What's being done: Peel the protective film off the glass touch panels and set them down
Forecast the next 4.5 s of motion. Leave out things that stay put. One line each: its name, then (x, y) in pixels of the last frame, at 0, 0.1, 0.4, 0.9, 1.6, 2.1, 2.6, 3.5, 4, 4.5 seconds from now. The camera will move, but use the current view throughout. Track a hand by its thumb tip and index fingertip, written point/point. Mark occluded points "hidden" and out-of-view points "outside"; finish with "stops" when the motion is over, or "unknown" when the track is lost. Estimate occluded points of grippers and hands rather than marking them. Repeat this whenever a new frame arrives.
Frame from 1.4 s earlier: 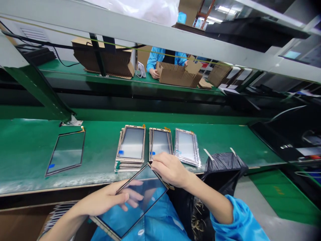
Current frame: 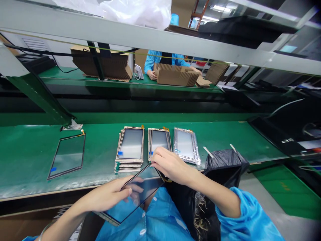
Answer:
glass touch panel: (130, 193) (132, 194) (141, 191) (141, 148) (131, 151) (136, 170) (113, 152) (117, 146) (78, 151) outside
left hand: (134, 190)/(144, 180) (135, 189)/(144, 180) (141, 187)/(148, 179) (134, 153)/(134, 142) (126, 163)/(125, 149) (122, 167)/(135, 159) (111, 163)/(109, 149) (129, 165)/(119, 152) (76, 159)/(74, 150) outside
right hand: (152, 163)/(154, 167) (154, 163)/(155, 167) (160, 165)/(160, 170) (280, 227)/outside (159, 171)/(159, 174) (120, 164)/(122, 170) (154, 167)/(154, 167) (162, 179)/(159, 185) unknown

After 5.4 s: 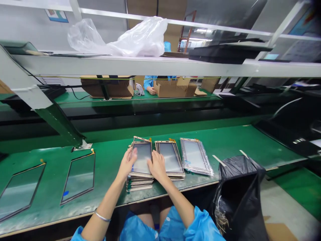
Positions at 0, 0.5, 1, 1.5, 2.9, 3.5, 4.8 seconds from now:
glass touch panel: (141, 157) (142, 183) (140, 197) (141, 215) (142, 215) (139, 219) (136, 215)
left hand: (137, 155)/(133, 148) (136, 177)/(138, 172) (134, 190)/(139, 185) (137, 208)/(144, 203) (136, 210)/(144, 203) (135, 211)/(142, 203) (137, 207)/(144, 201)
right hand: (149, 160)/(150, 152) (160, 147)/(154, 156) (162, 165)/(160, 171) (155, 176)/(156, 180) (157, 174)/(157, 182) (156, 179)/(156, 182) (154, 178)/(154, 178)

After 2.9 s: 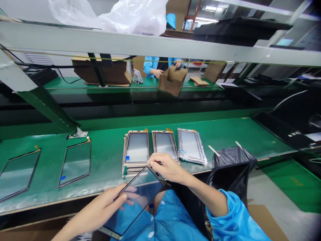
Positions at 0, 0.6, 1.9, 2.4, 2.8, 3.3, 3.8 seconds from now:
glass touch panel: (134, 200) (131, 203) (129, 200) (133, 171) (137, 147) (133, 150) (126, 153)
left hand: (128, 195)/(137, 189) (127, 196)/(135, 189) (129, 193)/(137, 187) (126, 164)/(131, 160) (127, 147)/(130, 142) (126, 159)/(124, 146) (127, 163)/(125, 151)
right hand: (150, 163)/(150, 171) (149, 167)/(149, 170) (148, 166)/(148, 166) (183, 211)/(186, 219) unknown

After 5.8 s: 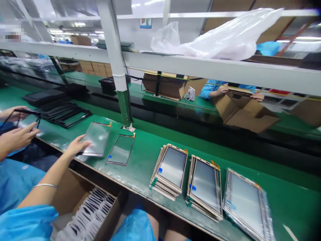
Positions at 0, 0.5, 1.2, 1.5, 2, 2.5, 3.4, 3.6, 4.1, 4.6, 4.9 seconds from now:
glass touch panel: (96, 139) (90, 138) stops
glass touch panel: (173, 166) (173, 166) (173, 163) (174, 162) (173, 162) (172, 162) (171, 165) (178, 163) (177, 189) (169, 206) (163, 217)
left hand: (92, 141)/(89, 137) (135, 146)/(136, 141) (167, 164)/(168, 158) (167, 165)/(168, 155) (168, 158)/(166, 149) (168, 158)/(166, 150) (167, 157)/(168, 152) (174, 152)/(172, 144) (175, 185)/(178, 181) (168, 198)/(170, 198) (162, 211)/(165, 211)

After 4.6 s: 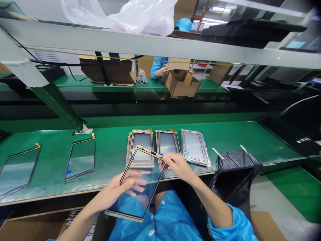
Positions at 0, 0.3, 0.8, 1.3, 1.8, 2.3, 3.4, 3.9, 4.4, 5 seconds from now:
glass touch panel: (138, 183) (134, 196) (131, 200) (130, 199) (128, 195) (130, 196) (154, 184) (153, 185) (149, 186) (146, 177)
tan backing film strip: hidden hidden hidden hidden (169, 178) (149, 144) hidden (161, 147) (160, 143) (177, 169)
left hand: (134, 178)/(139, 176) (134, 191)/(139, 189) (133, 190)/(137, 188) (134, 193)/(137, 191) (128, 182)/(132, 184) (132, 190)/(136, 189) (151, 183)/(154, 181) (151, 183)/(154, 183) (149, 185)/(156, 180) (145, 169)/(147, 167)
right hand: (162, 156)/(163, 167) (154, 162)/(151, 164) (154, 166)/(152, 170) (151, 162)/(151, 166) (173, 175)/(176, 181) (151, 164)/(150, 165) (164, 157)/(162, 160) (166, 155)/(166, 158) (164, 160)/(164, 163) (188, 186)/(185, 193)

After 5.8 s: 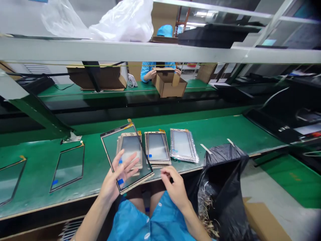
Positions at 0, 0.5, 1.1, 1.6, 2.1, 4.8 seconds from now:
glass touch panel: (126, 158) (117, 160) (120, 165) (111, 164) (108, 163) hidden
left hand: (123, 161)/(122, 149) (112, 166)/(113, 153) (115, 168)/(121, 158) (110, 170)/(109, 158) (108, 174)/(105, 161) (156, 162)/(159, 159)
right hand: (165, 174)/(162, 174) (148, 170)/(147, 173) (124, 179)/(124, 184) (152, 163)/(152, 162) (145, 173)/(144, 177) (232, 187)/(228, 186)

